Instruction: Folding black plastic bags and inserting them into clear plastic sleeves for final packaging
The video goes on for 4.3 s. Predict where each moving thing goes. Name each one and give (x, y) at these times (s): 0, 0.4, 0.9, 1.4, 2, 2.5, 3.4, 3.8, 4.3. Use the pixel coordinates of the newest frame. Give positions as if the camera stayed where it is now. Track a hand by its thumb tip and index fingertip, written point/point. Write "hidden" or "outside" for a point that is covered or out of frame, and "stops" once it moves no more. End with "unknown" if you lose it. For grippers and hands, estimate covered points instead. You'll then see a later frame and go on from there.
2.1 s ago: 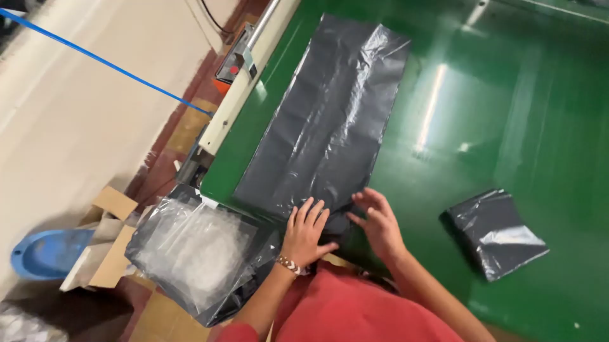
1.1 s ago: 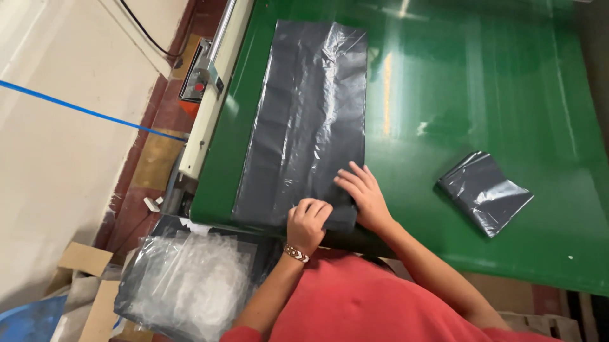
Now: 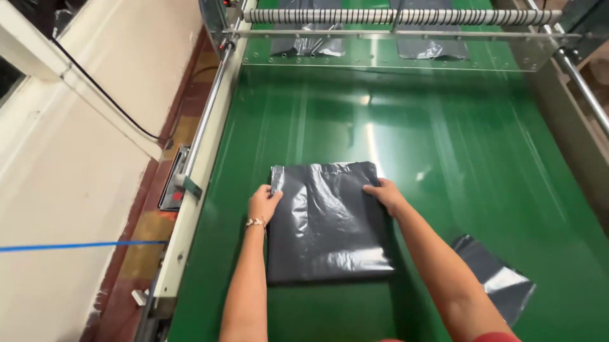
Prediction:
black plastic bag: (328, 223) (330, 222) (334, 218) (330, 240) (335, 246) (334, 246) (361, 268) (366, 271) (482, 290)
left hand: (281, 191)/(274, 188) (284, 197)/(273, 188) (338, 217)/(334, 208) (259, 215)/(287, 217) (339, 244)/(335, 220) (311, 283)/(297, 245) (333, 260)/(321, 264) (346, 257)/(326, 254) (468, 276)/(451, 264)
right hand: (362, 188)/(366, 183) (360, 177)/(371, 160) (354, 173)/(354, 163) (379, 252)/(375, 250) (320, 246)/(323, 219) (363, 242)/(375, 211) (380, 278)/(375, 284) (397, 296)/(393, 288) (502, 300)/(528, 271)

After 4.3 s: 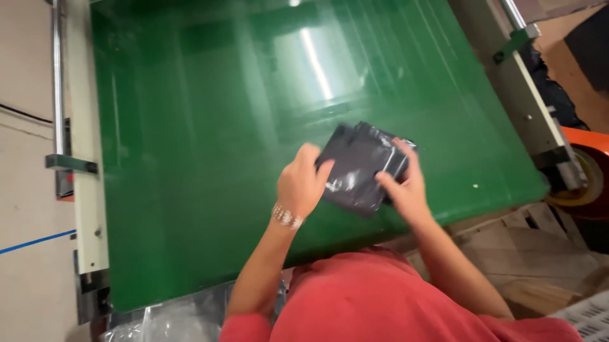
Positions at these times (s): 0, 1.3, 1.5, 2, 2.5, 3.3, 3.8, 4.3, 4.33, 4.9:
black plastic bag: (354, 173) (391, 174) (359, 180) (298, 193) (318, 184) (319, 185) (288, 213) (280, 224) (280, 224) (291, 206)
small white paper label: hidden hidden hidden hidden (134, 293) (116, 320) (186, 281) (276, 213) (276, 213) (287, 199)
left hand: (333, 165)/(319, 159) (388, 153)/(372, 140) (355, 177)/(340, 158) (159, 336)/(161, 334) (136, 288)/(129, 306) (114, 332)/(119, 329) (173, 287)/(169, 283) (268, 212)/(261, 206) (269, 213)/(260, 205) (197, 315)/(193, 315)
right hand: (377, 176)/(396, 143) (383, 177)/(389, 136) (367, 167)/(353, 149) (296, 184)/(303, 180) (316, 173)/(322, 170) (318, 174)/(323, 171) (287, 198)/(290, 186) (277, 212)/(280, 198) (275, 215)/(279, 200) (288, 200)/(291, 189)

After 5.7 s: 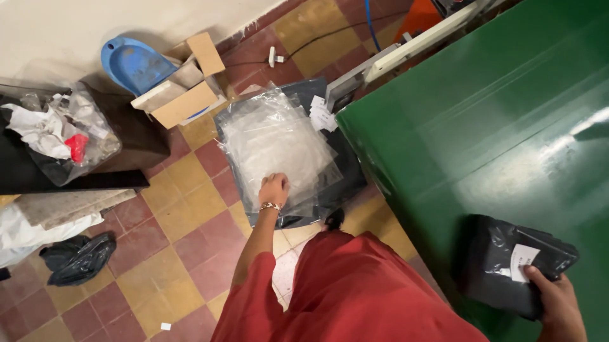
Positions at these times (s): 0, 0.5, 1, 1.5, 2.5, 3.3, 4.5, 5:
black plastic bag: (512, 266) (513, 264) (509, 266) (522, 339) (510, 306) (498, 286) (523, 242) (534, 231)
small white paper label: (522, 263) (524, 261) (516, 261) (532, 340) (521, 303) (502, 283) (534, 236) (550, 233)
clear plastic sleeve: (276, 147) (272, 145) (424, 153) (559, 219) (588, 230) outside (589, 222) (583, 222)
left hand: (287, 183)/(286, 184) (286, 160)/(285, 162) (435, 174)/(430, 182) (510, 265)/(515, 247) (543, 286)/(542, 260) (580, 277)/(571, 275) (512, 246)/(505, 245) (511, 244)/(515, 243)
right hand: (526, 266)/(527, 264) (527, 264)/(528, 262) (524, 268)/(526, 261) outside/(547, 340) (528, 305)/(530, 311) (511, 287)/(526, 287) (571, 290)/(555, 275) (539, 256)/(541, 244)

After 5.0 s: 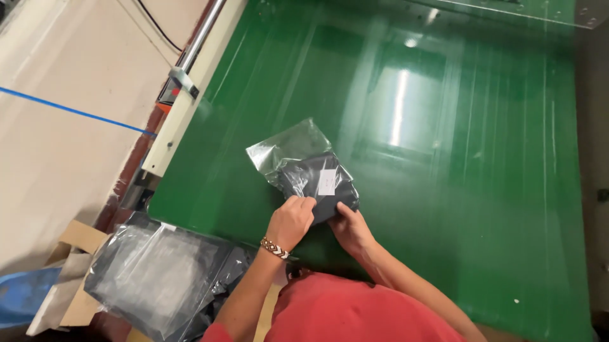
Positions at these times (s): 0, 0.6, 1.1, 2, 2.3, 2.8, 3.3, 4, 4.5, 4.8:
black plastic bag: (319, 188) (290, 197) (298, 198) (358, 265) outside outside outside outside outside outside
small white paper label: (327, 181) (301, 181) (303, 191) (360, 295) (381, 335) outside outside outside outside outside
clear plastic sleeve: (304, 169) (295, 198) (305, 204) (363, 268) outside outside outside outside outside outside
left hand: (308, 209)/(310, 207) (338, 253)/(336, 248) (265, 195)/(257, 179) (327, 263)/(331, 256) (359, 309)/(368, 315) outside outside outside outside outside
right hand: (334, 201)/(333, 192) (313, 185)/(315, 189) (328, 194)/(328, 181) outside/(415, 326) outside outside outside outside outside outside

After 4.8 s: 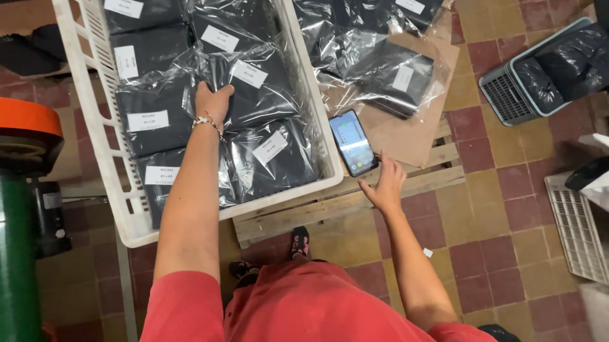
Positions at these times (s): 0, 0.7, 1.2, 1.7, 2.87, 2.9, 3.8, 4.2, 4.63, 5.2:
left hand: (236, 87)/(214, 84) (230, 122)/(201, 98) (218, 268)/(209, 254) (212, 297)/(203, 284) outside outside outside outside outside/(279, 341) outside/(285, 341)
right hand: (360, 182)/(383, 151) (365, 183)/(365, 167) (359, 179)/(351, 165) (373, 170)/(365, 157) (378, 175)/(367, 157) (379, 174)/(367, 156) (354, 167)/(345, 155) (367, 154)/(358, 142) (355, 160)/(347, 149) (372, 155)/(363, 145)

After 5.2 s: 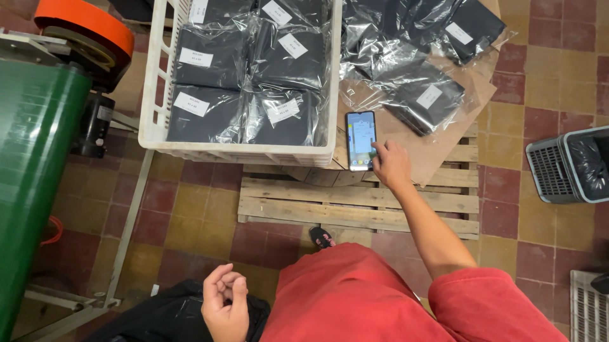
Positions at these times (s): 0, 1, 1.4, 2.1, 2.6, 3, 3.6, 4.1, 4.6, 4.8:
left hand: (239, 278)/(230, 267) (239, 284)/(230, 273) (232, 287)/(223, 276) (228, 286)/(219, 274) (228, 284)/(219, 272) (227, 285)/(219, 274) (228, 286)/(220, 276) (230, 285)/(221, 274) (227, 283)/(219, 272) (213, 289)/(212, 283)
right hand: (377, 156)/(372, 145) (362, 161)/(353, 150) (374, 160)/(366, 149) (379, 161)/(373, 149) (363, 162)/(354, 149) (372, 162)/(363, 150) (367, 162)/(358, 150) (359, 162)/(350, 149) (369, 154)/(362, 140) (373, 145)/(369, 130)

